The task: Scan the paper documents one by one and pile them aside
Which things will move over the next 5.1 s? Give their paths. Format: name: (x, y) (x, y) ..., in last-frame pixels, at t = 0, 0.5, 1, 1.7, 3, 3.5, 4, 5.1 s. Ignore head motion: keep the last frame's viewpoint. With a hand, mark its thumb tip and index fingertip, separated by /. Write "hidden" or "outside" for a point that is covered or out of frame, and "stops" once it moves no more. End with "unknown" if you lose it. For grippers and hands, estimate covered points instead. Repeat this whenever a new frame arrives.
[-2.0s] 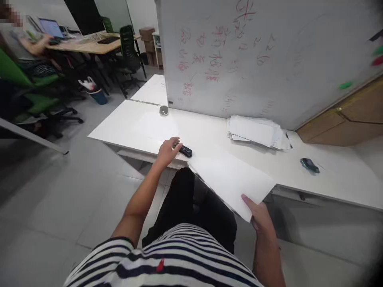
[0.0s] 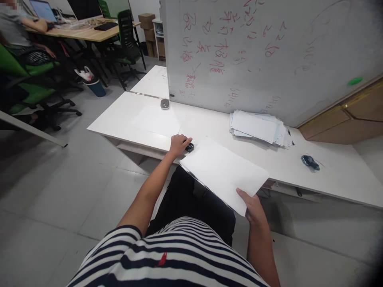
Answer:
black stapler: (187, 146) (187, 146) (187, 146) (185, 145) (190, 142) (200, 145) (191, 140) (172, 139)
thick set of large white sheets: (224, 171) (222, 171) (217, 169) (210, 167) (206, 169) (215, 169) (232, 160) (246, 140)
thin set of large white sheets: (156, 120) (156, 120) (156, 120) (156, 120) (156, 120) (156, 120) (156, 120) (147, 125)
left hand: (191, 138)/(187, 145) (191, 138)/(188, 145) (191, 138)/(188, 145) (181, 127)/(183, 133) (197, 137)/(195, 132) (192, 141)/(192, 139) (189, 140)/(186, 141) (163, 136)/(158, 129)
right hand: (237, 188)/(237, 184) (234, 188)/(235, 185) (230, 185)/(231, 181) (225, 179)/(224, 174) (220, 180)/(219, 178) (242, 184)/(239, 182) (257, 169)/(256, 169) (223, 171)/(222, 170)

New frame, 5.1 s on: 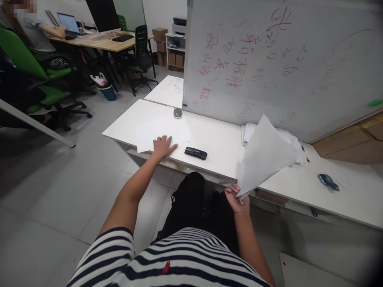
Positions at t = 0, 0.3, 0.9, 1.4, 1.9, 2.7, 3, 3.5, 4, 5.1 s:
black stapler: (196, 153) (196, 153) (196, 153) (196, 153) (200, 153) (205, 154) (207, 156) (211, 160) (202, 158) (205, 158)
thick set of large white sheets: (265, 155) (267, 162) (209, 128) (162, 132) stops
thin set of large white sheets: (163, 134) (154, 144) (130, 122) (110, 151) (207, 173) (256, 187) (245, 183) (229, 186) (229, 188) (269, 165)
left hand: (177, 146)/(172, 138) (158, 160)/(161, 156) (122, 140)/(120, 151) (116, 168)/(116, 176) (207, 196)/(217, 191) (204, 156)/(203, 148) (206, 159)/(204, 154) (211, 160)/(209, 155) (220, 148)/(214, 143) (202, 151)/(199, 154)
right hand: (239, 186)/(239, 185) (243, 194)/(243, 192) (217, 145)/(217, 146) (175, 133)/(176, 132) (240, 193)/(229, 182) (263, 209)/(259, 205) (253, 204)/(249, 200) (242, 205)/(236, 200) (244, 204)/(239, 201) (280, 194)/(279, 190)

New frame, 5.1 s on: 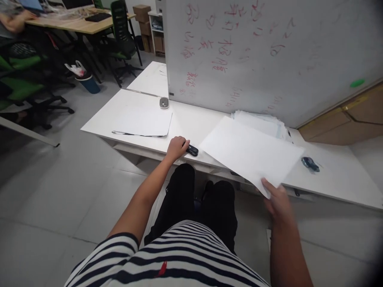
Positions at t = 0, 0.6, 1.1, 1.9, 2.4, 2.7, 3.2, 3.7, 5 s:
black stapler: (190, 149) (188, 150) (188, 148) (187, 146) (187, 146) (188, 146) (187, 145) (186, 150) (184, 143)
thin set of large white sheets: (251, 151) (142, 120) (149, 122) stops
small white paper slip: (256, 127) (256, 127) (256, 127) (256, 127) (254, 125) (255, 123) (254, 123) (262, 128) (220, 161)
left hand: (188, 142)/(185, 146) (186, 141)/(184, 141) (185, 140)/(183, 143) (184, 139)/(181, 143) (185, 138)/(182, 143) (185, 138)/(182, 143) (185, 138)/(182, 143) (184, 139)/(181, 145) (178, 136)/(176, 144)
right hand: (261, 179)/(261, 175) (164, 125)/(167, 124) (228, 123)/(236, 114) (252, 136)/(255, 130) (245, 134)/(255, 128) (246, 134)/(253, 129) (257, 135)/(260, 126) (268, 140)/(261, 138) (216, 170)/(214, 173)

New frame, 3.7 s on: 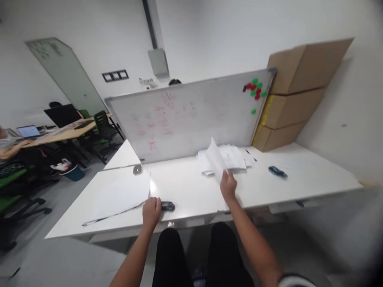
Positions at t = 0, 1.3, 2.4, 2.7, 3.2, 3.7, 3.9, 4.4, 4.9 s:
black stapler: (165, 206) (161, 199) (161, 201) (164, 201) (166, 203) (168, 202) (165, 204) (169, 203) (167, 201)
small white paper slip: (216, 159) (198, 205) (193, 205) (193, 208) (196, 206) (195, 206) (194, 207) (194, 211) (220, 200)
left hand: (158, 196)/(158, 203) (153, 195)/(154, 203) (155, 196)/(156, 203) (161, 197)/(158, 201) (166, 207)/(169, 201) (170, 208)/(170, 194) (169, 181)/(170, 181) (169, 181)/(167, 180) (171, 204)/(166, 196)
right hand: (223, 169)/(221, 168) (196, 218)/(197, 221) (189, 219)/(186, 229) (188, 219)/(186, 233) (191, 224)/(191, 233) (188, 223)/(189, 229) (189, 222)/(189, 229) (190, 224)/(188, 233) (218, 213)/(219, 222)

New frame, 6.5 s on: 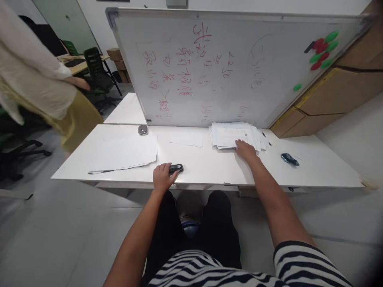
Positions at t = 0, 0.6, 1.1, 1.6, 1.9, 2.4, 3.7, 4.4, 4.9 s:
pale blue stamped slip: (232, 135) (233, 134) (237, 130) (228, 166) (260, 161) (259, 158) (271, 161) (262, 161) (236, 164)
pale blue paper slip: hidden hidden hidden (230, 134) (230, 134) (235, 129) (254, 144) (254, 157) (230, 161)
left hand: (175, 171)/(170, 164) (175, 172)/(171, 165) (175, 172)/(170, 165) (176, 171)/(170, 163) (186, 171)/(181, 160) (234, 143)/(233, 138) (249, 155)/(245, 153) (246, 173)/(246, 173) (215, 165)/(202, 142)
right hand: (235, 148)/(234, 142) (239, 145)/(238, 145) (236, 135)/(240, 138) (235, 167)/(235, 166) (258, 168)/(260, 164) (257, 164)/(257, 163) (259, 165)/(257, 163) (259, 165)/(255, 162) (241, 170)/(233, 167)

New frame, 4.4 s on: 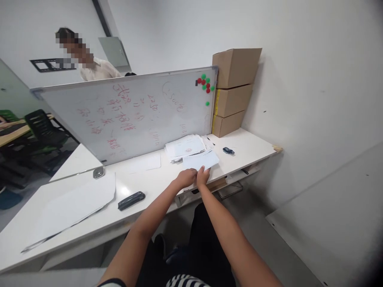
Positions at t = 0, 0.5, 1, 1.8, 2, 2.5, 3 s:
pale blue stamped slip: (202, 162) (173, 171) (162, 178) (176, 195) (173, 198) (158, 207) (157, 208)
pale blue paper slip: (199, 160) (173, 171) (163, 178) (176, 195) (173, 198) (158, 207) (157, 208)
left hand: (196, 176)/(198, 176) (161, 180)/(148, 165) (156, 187)/(156, 183) (140, 200)/(134, 189) (139, 198)/(139, 194) (138, 202)/(139, 194) (147, 185)/(144, 179)
right hand: (204, 165)/(204, 164) (180, 175)/(177, 175) (167, 183)/(168, 181) (187, 200)/(188, 196) (185, 201)/(185, 196) (171, 204)/(171, 200) (168, 202)/(170, 198)

